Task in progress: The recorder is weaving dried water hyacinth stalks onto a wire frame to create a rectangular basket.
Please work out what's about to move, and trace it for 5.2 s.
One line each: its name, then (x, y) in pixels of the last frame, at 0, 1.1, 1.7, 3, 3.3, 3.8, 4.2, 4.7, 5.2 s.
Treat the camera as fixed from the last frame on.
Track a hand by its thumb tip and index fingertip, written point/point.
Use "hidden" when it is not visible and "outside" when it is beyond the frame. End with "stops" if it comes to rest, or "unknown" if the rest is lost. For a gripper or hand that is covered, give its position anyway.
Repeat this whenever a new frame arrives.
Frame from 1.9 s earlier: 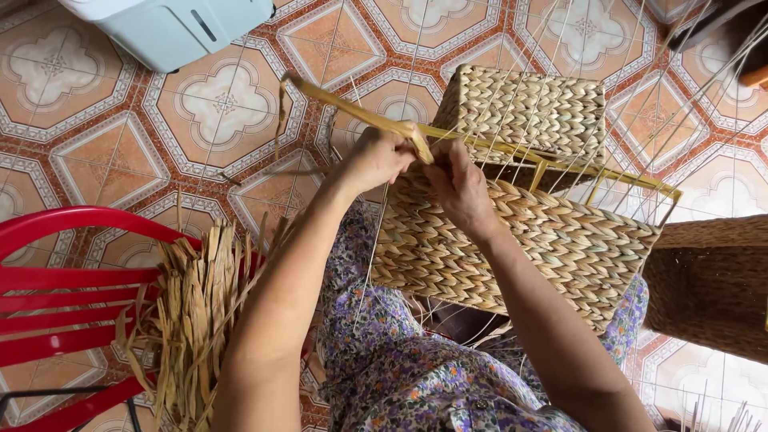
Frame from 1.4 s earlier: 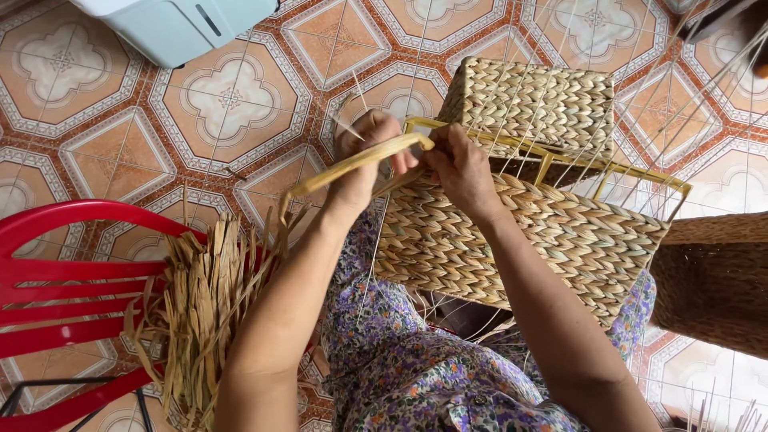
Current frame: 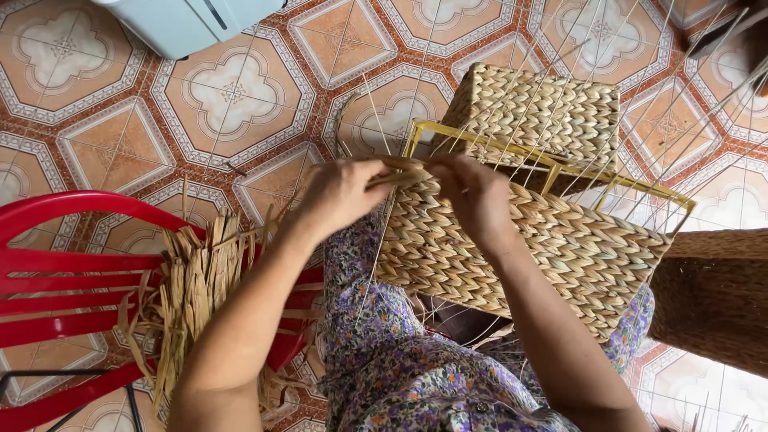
partly woven wire-frame basket: (522, 240) (525, 239) (519, 232) (499, 226) stops
long dried hyacinth stalk: (394, 178) (476, 70) (376, 132) hidden hidden hidden hidden (359, 184) (359, 184)
short brown hyacinth stalk: (406, 163) (404, 163) (431, 120) (347, 117) stops
thin pale rattan strand: hidden hidden hidden hidden hidden (710, 395) (705, 375) (620, 388) (608, 301)
left hand: (385, 185)/(380, 176) (399, 139)/(413, 134) (376, 137)/(383, 137) (340, 138)/(346, 138) (356, 143)/(361, 154) (379, 139)/(373, 134) (608, 343)/(627, 326) (637, 386)/(638, 383) (598, 217)/(603, 226)
right hand: (438, 169)/(433, 156) (414, 165)/(419, 143) (460, 220)/(452, 205) (648, 333)/(636, 328) (710, 401)/(705, 390) (706, 414)/(712, 416) (697, 403)/(693, 393) (633, 397)/(634, 391) outside/(626, 430)

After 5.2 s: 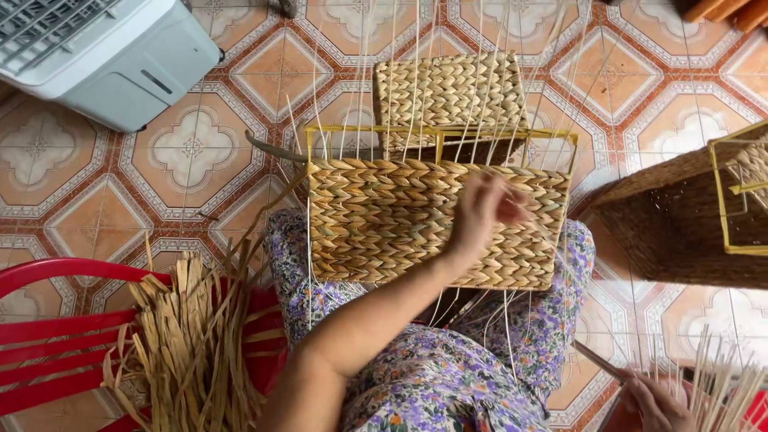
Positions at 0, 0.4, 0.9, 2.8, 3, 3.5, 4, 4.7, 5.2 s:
partly woven wire-frame basket: (434, 214) (434, 214) (434, 214) (434, 214) (410, 216) (425, 225) (420, 224) (426, 226) (429, 217)
long dried hyacinth stalk: (274, 204) (274, 204) (274, 204) (234, 201) (225, 230) (261, 223) (246, 182) (267, 171) (281, 152)
short brown hyacinth stalk: (276, 150) (276, 150) (276, 150) (276, 150) (276, 150) (276, 150) (276, 152) (250, 135) (238, 155)
thin pale rattan strand: (558, 254) (651, 338) (439, 230) hidden (297, 152) (298, 167) hidden hidden hidden
left hand: (494, 179)/(506, 186) (348, 185)/(367, 185) (417, 240)/(424, 232) (274, 192)/(277, 184) (267, 198)/(260, 183) (301, 199)/(303, 199) (303, 168)/(295, 167) (310, 170)/(312, 169) (309, 163)/(317, 167)
right hand: (636, 389)/(627, 377) (678, 345)/(662, 340) (456, 245)/(459, 232) (425, 68)/(422, 63) (333, 120)/(316, 118) (286, 154)/(294, 159) (306, 150)/(310, 150) (301, 153)/(307, 153) (306, 146)/(310, 144)

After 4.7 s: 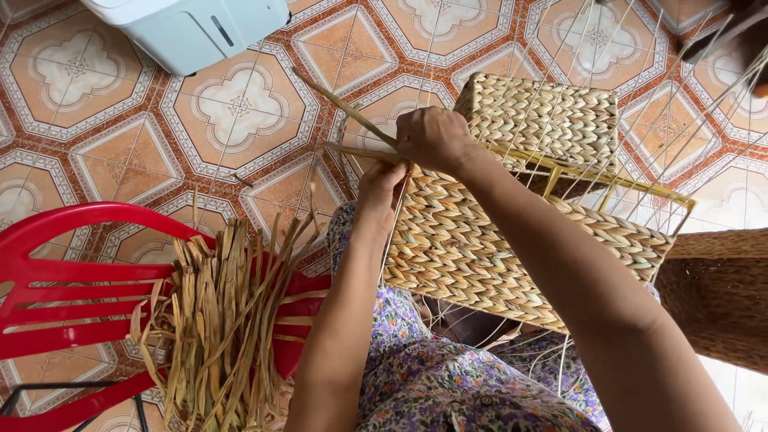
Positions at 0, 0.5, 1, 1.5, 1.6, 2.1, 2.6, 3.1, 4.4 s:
partly woven wire-frame basket: (492, 246) (502, 240) (505, 245) (507, 243) (505, 243) (523, 255) (527, 240) (531, 238) (523, 240)
long dried hyacinth stalk: (354, 151) (378, 136) (388, 123) (409, 130) (414, 131) (433, 166) (458, 235) (458, 240) (503, 214)
short brown hyacinth stalk: (347, 109) (341, 130) (352, 118) (319, 138) (317, 144) (328, 160) (408, 205) (491, 118) (479, 168)
left hand: (405, 163)/(405, 162) (410, 157)/(414, 162) (422, 161)/(431, 157) (419, 145)/(418, 148) (418, 145)/(417, 146) (416, 150)/(416, 142) (422, 165)/(428, 155) (436, 156)/(439, 148) (450, 160)/(451, 155)
right hand: (404, 144)/(407, 145) (428, 142)/(431, 140) (437, 150)/(434, 139) (429, 145)/(439, 142) (433, 142)/(450, 141) (442, 206)/(458, 198) (499, 324)/(484, 291) (462, 174)/(459, 155) (509, 181)/(503, 174)

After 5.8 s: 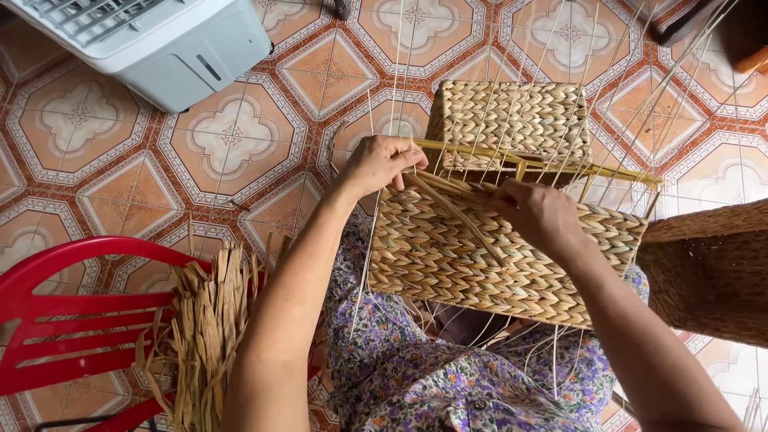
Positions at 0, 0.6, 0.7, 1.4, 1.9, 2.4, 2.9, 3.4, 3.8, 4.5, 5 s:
long dried hyacinth stalk: (464, 221) (516, 241) (531, 255) (499, 255) (496, 259) (505, 162) (515, 185) (622, 147) (534, 215) stops
short brown hyacinth stalk: (462, 187) (453, 175) (482, 150) (462, 171) (457, 181) (477, 181) (471, 209) (468, 217) (474, 214) (464, 205) (469, 212)
left hand: (420, 156)/(423, 161) (429, 172)/(431, 167) (432, 168)/(431, 165) (433, 172)/(439, 168) (420, 151)/(417, 148) (448, 167)/(442, 169) (433, 167)/(442, 160) (446, 177)/(450, 171) (460, 169)/(459, 168) stops
right hand: (493, 201)/(508, 202) (487, 184)/(478, 173) (485, 164)/(475, 148) (472, 175)/(485, 159) (471, 208)/(490, 200) (511, 170)/(510, 160) (484, 145)/(482, 149) (539, 179)/(545, 142) (530, 220)/(554, 169) (485, 176)/(482, 160) (516, 86)/(525, 96)

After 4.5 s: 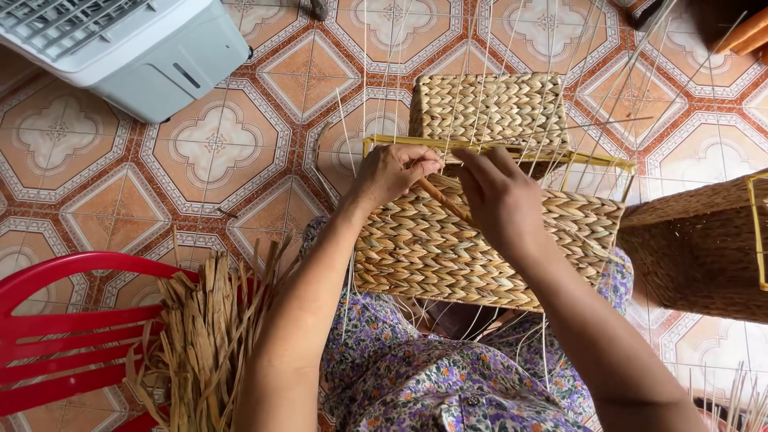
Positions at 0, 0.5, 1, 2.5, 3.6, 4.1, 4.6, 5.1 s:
long dried hyacinth stalk: (564, 230) (564, 230) (564, 230) (492, 224) (536, 144) (523, 195) (531, 203) (531, 203)
short brown hyacinth stalk: (446, 202) (452, 208) (452, 206) (462, 182) (472, 191) (468, 200) (473, 199) (487, 162)
left hand: (438, 164)/(437, 166) (436, 166)/(434, 164) (405, 149)/(406, 140) (439, 161)/(442, 164) (446, 166)/(450, 162) (460, 176)/(463, 171) (438, 156)/(440, 149) (468, 169)/(463, 164)
right hand: (461, 171)/(458, 156) (488, 79)/(498, 89) unknown

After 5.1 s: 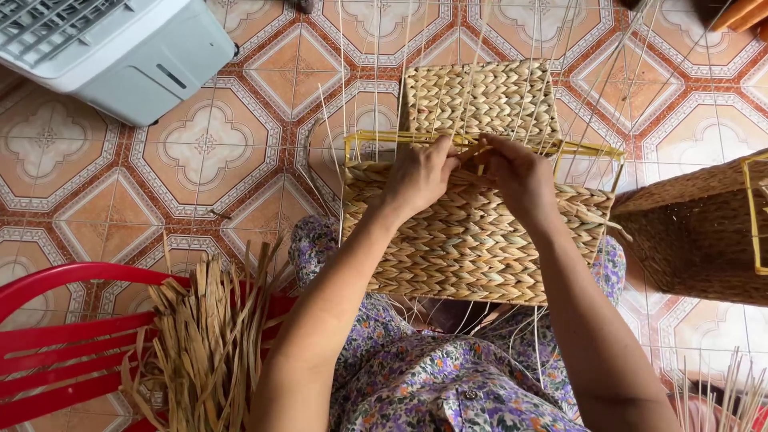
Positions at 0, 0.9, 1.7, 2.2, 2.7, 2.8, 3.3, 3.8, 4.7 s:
partly woven wire-frame basket: (478, 222) (475, 224) (474, 221) (469, 205) (477, 206) (476, 206) (479, 207) (452, 216) (475, 218)
long dried hyacinth stalk: (576, 211) (489, 196) (501, 207) (524, 203) (524, 207) (522, 206) (529, 208) (476, 208) (520, 221)
short brown hyacinth stalk: (470, 152) (472, 175) (454, 168) (454, 168) (454, 168) (454, 168) (454, 168) (454, 168) (476, 165)
dried hyacinth stalk with dark tip: hidden hidden hidden hidden (259, 256) (260, 251) (139, 277) (497, 263) (544, 186)
left hand: (452, 161)/(448, 156) (458, 154)/(464, 154) (341, 223)/(342, 216) (230, 279)/(230, 274) (250, 258)/(253, 254) (247, 254)/(249, 251) (10, 136)/(33, 148) (480, 274)/(467, 282) (455, 163)/(452, 161)
right hand: (489, 159)/(481, 138) (484, 180)/(493, 178) (547, 230)/(549, 226) (576, 249)/(572, 246) (572, 251)/(571, 249) (570, 250)/(570, 248) (574, 252)/(574, 248) (526, 286)/(525, 253) (568, 196)/(566, 187)

